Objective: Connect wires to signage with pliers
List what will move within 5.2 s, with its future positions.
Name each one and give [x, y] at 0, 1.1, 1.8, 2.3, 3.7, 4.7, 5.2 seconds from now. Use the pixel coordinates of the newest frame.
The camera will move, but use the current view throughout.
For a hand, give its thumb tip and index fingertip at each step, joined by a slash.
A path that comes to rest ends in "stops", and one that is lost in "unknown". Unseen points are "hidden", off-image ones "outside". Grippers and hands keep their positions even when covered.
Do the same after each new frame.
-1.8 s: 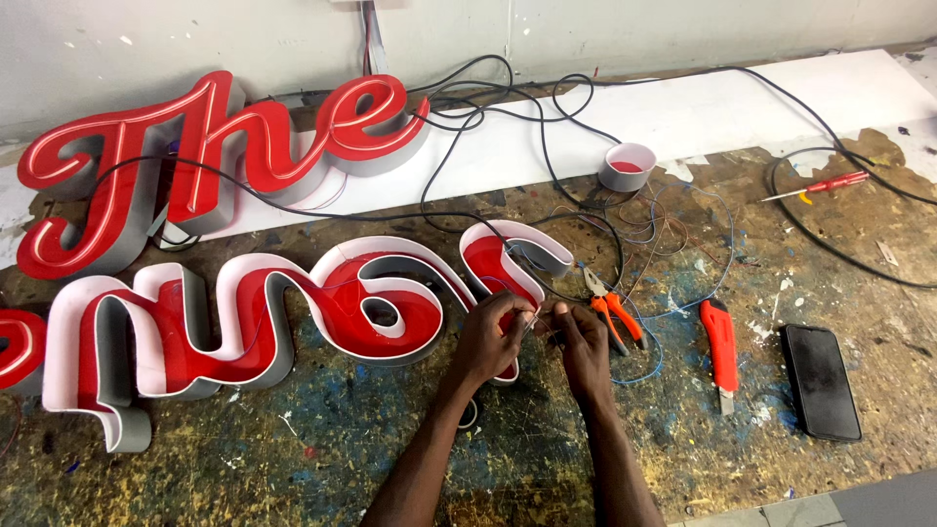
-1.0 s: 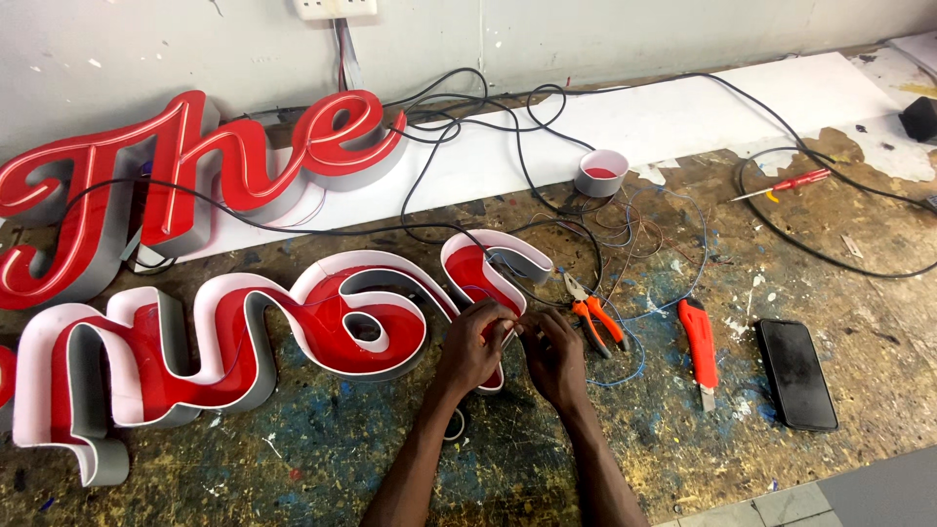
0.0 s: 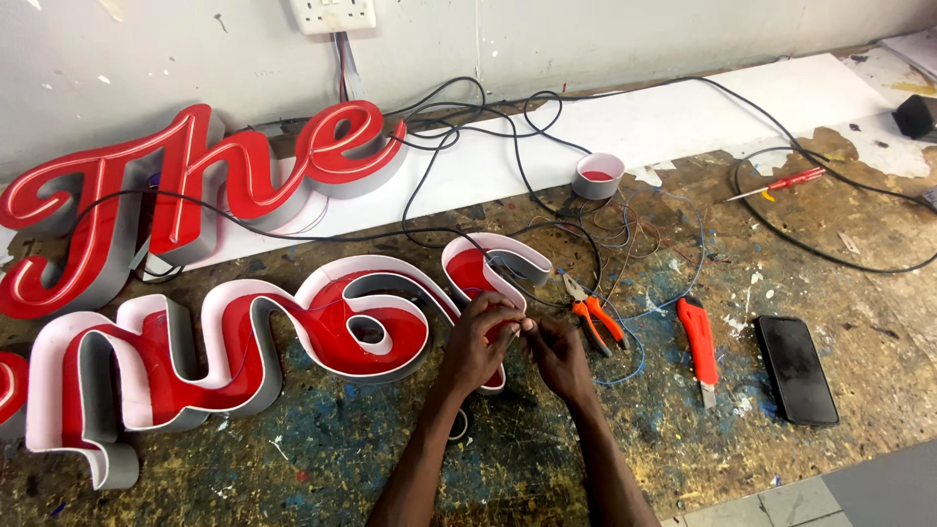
orange-handled pliers: [589, 309] [589, 309] [589, 309] [611, 295] hidden [618, 312] [618, 312]
left hand: [514, 322]/[525, 316] [500, 311]/[507, 290] [499, 288]/[503, 290] [499, 292]/[502, 294] [490, 292]/[490, 290] [485, 282]/[482, 282] [479, 283]/[474, 268]
right hand: [523, 322]/[514, 341] [533, 300]/[524, 283] [540, 323]/[540, 301] [594, 317]/[588, 314] [566, 257]/[561, 253] [548, 319]/[533, 303] [533, 272]/[514, 257]

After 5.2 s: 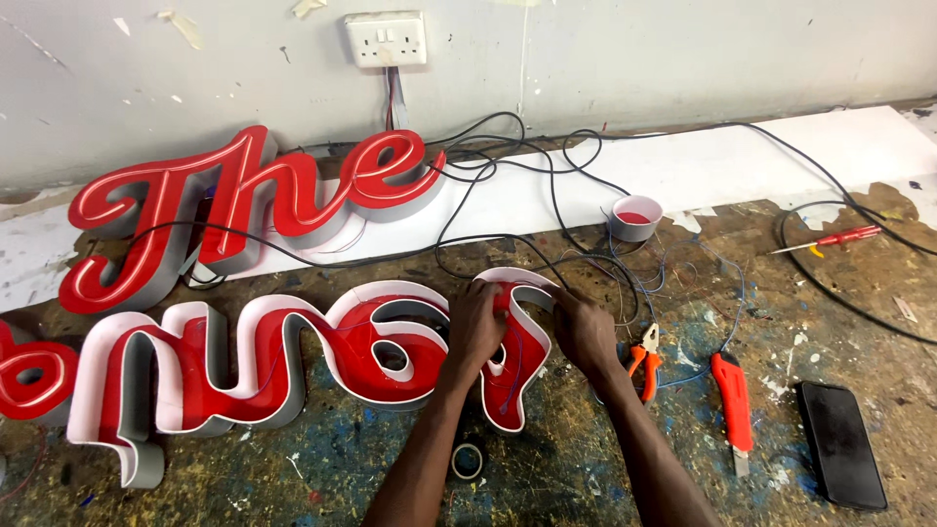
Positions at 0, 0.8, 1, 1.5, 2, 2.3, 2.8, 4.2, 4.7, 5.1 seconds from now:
orange-handled pliers: [646, 357] [646, 357] [646, 357] [666, 348] [683, 341] [702, 317] [717, 320] stops
open-backed red and white script sign: [310, 348] [318, 335] [316, 340] [311, 350] [307, 350] [300, 349] [289, 352] stops
thin blue wire: [688, 379] [688, 379] [688, 379] [688, 379] [688, 379] [688, 379] [693, 356] [733, 302] [755, 300] [795, 319]
left hand: [505, 313]/[500, 298] [538, 301]/[546, 290] [541, 296]/[542, 294] [538, 292]/[539, 291] [528, 308]/[539, 303] [514, 316]/[528, 309] [492, 301]/[509, 294] [496, 295]/[509, 291] stops
right hand: [560, 306]/[541, 289] [572, 312]/[567, 287] [582, 337]/[576, 313] [630, 387]/[632, 359] [688, 342]/[701, 329] [686, 325]/[689, 303] [593, 364]/[580, 358] [809, 273]/[815, 268] [869, 269]/[847, 251] [857, 284]/[827, 278]

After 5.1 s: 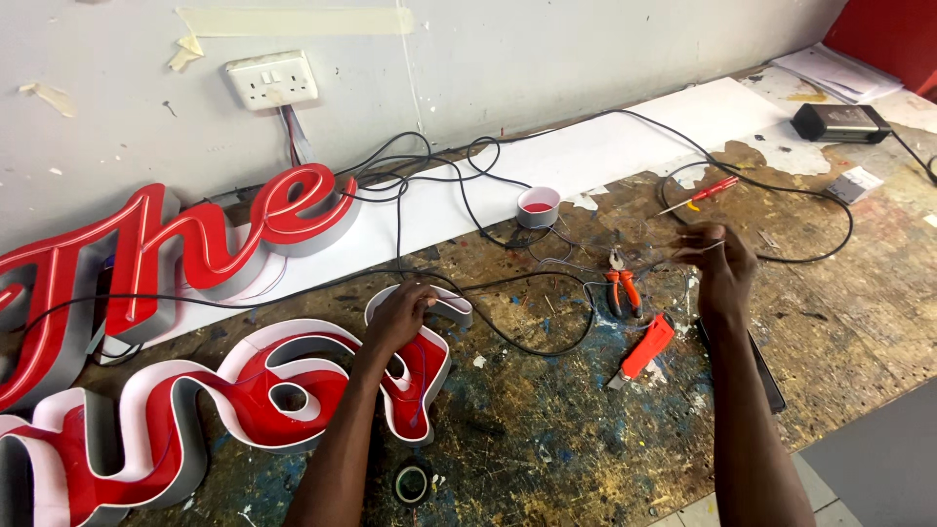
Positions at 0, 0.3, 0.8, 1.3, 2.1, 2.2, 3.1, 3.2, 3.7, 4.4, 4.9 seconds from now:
orange-handled pliers: [621, 281] [621, 281] [621, 281] [621, 281] [615, 272] [616, 270] [631, 287] [640, 274] [571, 339] [558, 294] [552, 295]
thin blue wire: [644, 256] [594, 279] [601, 290] [572, 273] [581, 274] [582, 274] [572, 280] stops
left hand: [430, 301]/[436, 297] [429, 300]/[439, 297] [433, 299]/[439, 298] [481, 266]/[480, 267] [539, 288]/[540, 286] [539, 295]/[540, 293] [536, 291]/[534, 299] [536, 290]/[533, 296] [533, 289]/[530, 293] [531, 283]/[535, 289] [537, 289]/[538, 291]
right hand: [708, 224]/[689, 225] [658, 304]/[632, 280] [652, 295]/[646, 291] [613, 315]/[604, 305] [608, 300]/[621, 284] [615, 295]/[623, 282] [628, 308]/[625, 297] [636, 301]/[632, 288] [569, 350]/[565, 353] [556, 310]/[561, 303] [542, 313]/[548, 305]

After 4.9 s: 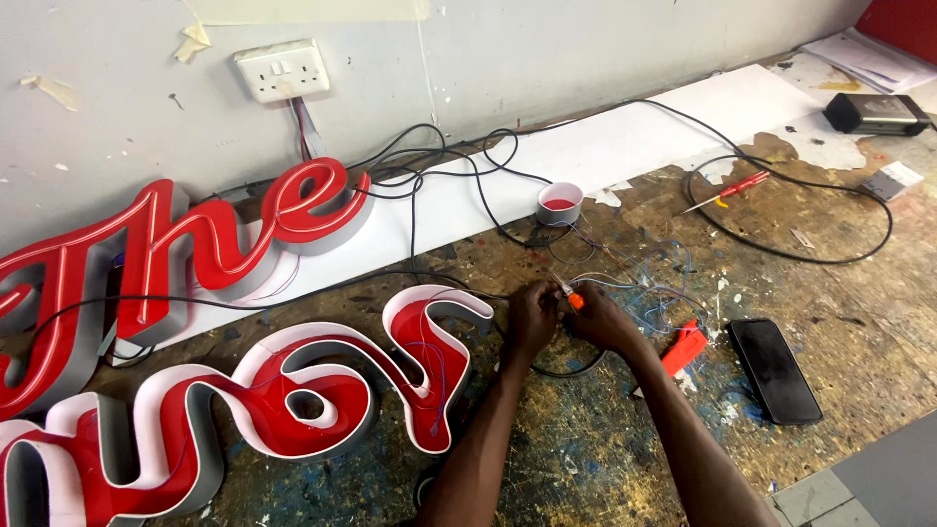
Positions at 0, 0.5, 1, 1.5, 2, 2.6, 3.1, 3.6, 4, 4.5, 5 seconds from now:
orange-handled pliers: [572, 299] [571, 301] [571, 320] [585, 341] [639, 267] [642, 286] stops
thin blue wire: [594, 278] [600, 278] [598, 297] [555, 301] [545, 319] [518, 303] [562, 250] [616, 230] [513, 245] [539, 300] [579, 251]
left hand: [557, 292]/[558, 295] [558, 292]/[556, 304] [567, 298]/[560, 260] [525, 286]/[533, 295] [479, 262]/[498, 259] [509, 253]/[527, 252] [551, 238]/[564, 218] [485, 259]/[494, 270] [448, 258]/[457, 269] [538, 268]/[544, 268] [456, 260]/[459, 265]
right hand: [561, 317]/[567, 307] [566, 320]/[575, 305] [557, 331]/[560, 324] [571, 368]/[566, 343] [622, 283]/[632, 268] [528, 330]/[513, 300] [548, 296]/[538, 291] [776, 203]/[777, 209] [710, 234]/[716, 241] [566, 290]/[545, 289] [702, 246]/[683, 258]

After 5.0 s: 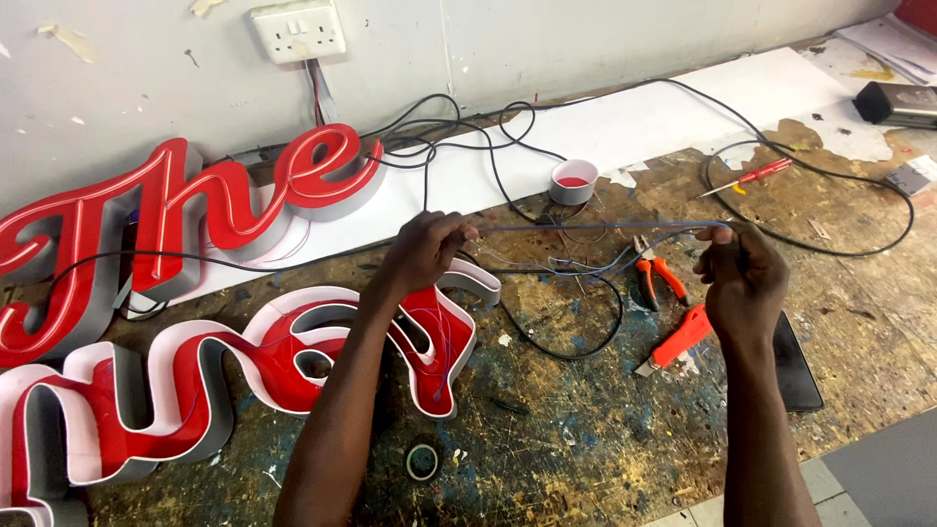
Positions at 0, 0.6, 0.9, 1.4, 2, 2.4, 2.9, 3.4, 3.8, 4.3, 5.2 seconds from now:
thin blue wire: [593, 227] [533, 271] [558, 269] [510, 271] [419, 263] [426, 279] [376, 258] [404, 327] [437, 337] [497, 292] [566, 272]
left hand: [468, 231]/[471, 236] [494, 278]/[504, 275] [495, 280]/[497, 283] [428, 264]/[429, 267] [279, 233]/[270, 238] [338, 291]/[352, 269] [351, 295]/[355, 272] [375, 281]/[370, 266] [417, 297]/[415, 282] [491, 328]/[508, 311] [576, 291]/[574, 287]
right hand: [718, 228]/[698, 239] [576, 282]/[569, 231] [516, 289]/[506, 281] [556, 284]/[550, 286] [561, 290]/[556, 293] [523, 298]/[519, 299] [517, 298]/[516, 278] [427, 381]/[408, 361] [458, 352]/[439, 339] [501, 322]/[504, 302] [628, 276]/[646, 257]

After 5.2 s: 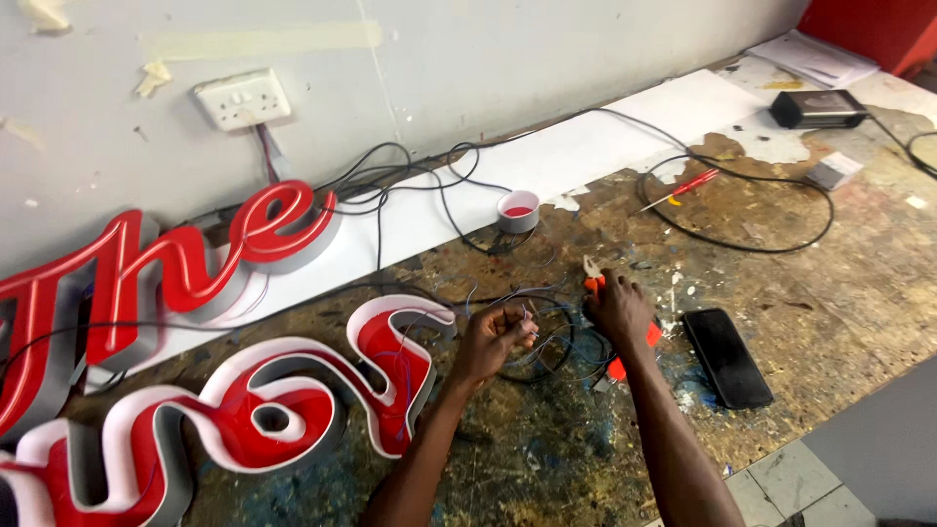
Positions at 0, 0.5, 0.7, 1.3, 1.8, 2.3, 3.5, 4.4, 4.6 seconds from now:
orange-handled pliers: [594, 281] [516, 289] [446, 355] [370, 417] [353, 462] [371, 453] [561, 354] [456, 371] [447, 366]
open-backed red and white script sign: [205, 416] [205, 416] [205, 416] [205, 416] [203, 443] [212, 444] [361, 404] stops
thin blue wire: [520, 300] [459, 340] [410, 356] [401, 361] [397, 372] [385, 380] [509, 355] [418, 368] [473, 354]
left hand: [531, 318]/[530, 314] [420, 344]/[419, 341] [382, 360]/[379, 355] [285, 410]/[286, 413] [292, 431]/[297, 423] [285, 441]/[291, 434] [471, 391]/[472, 379] [340, 376]/[341, 374] [363, 358]/[362, 356]
right hand: [588, 296]/[602, 276] [521, 305]/[525, 270] [457, 349]/[429, 354] [365, 439]/[366, 434] [379, 479]/[354, 454] [411, 452]/[371, 439] [573, 383]/[553, 345] [445, 396]/[447, 396] [435, 389]/[424, 380]

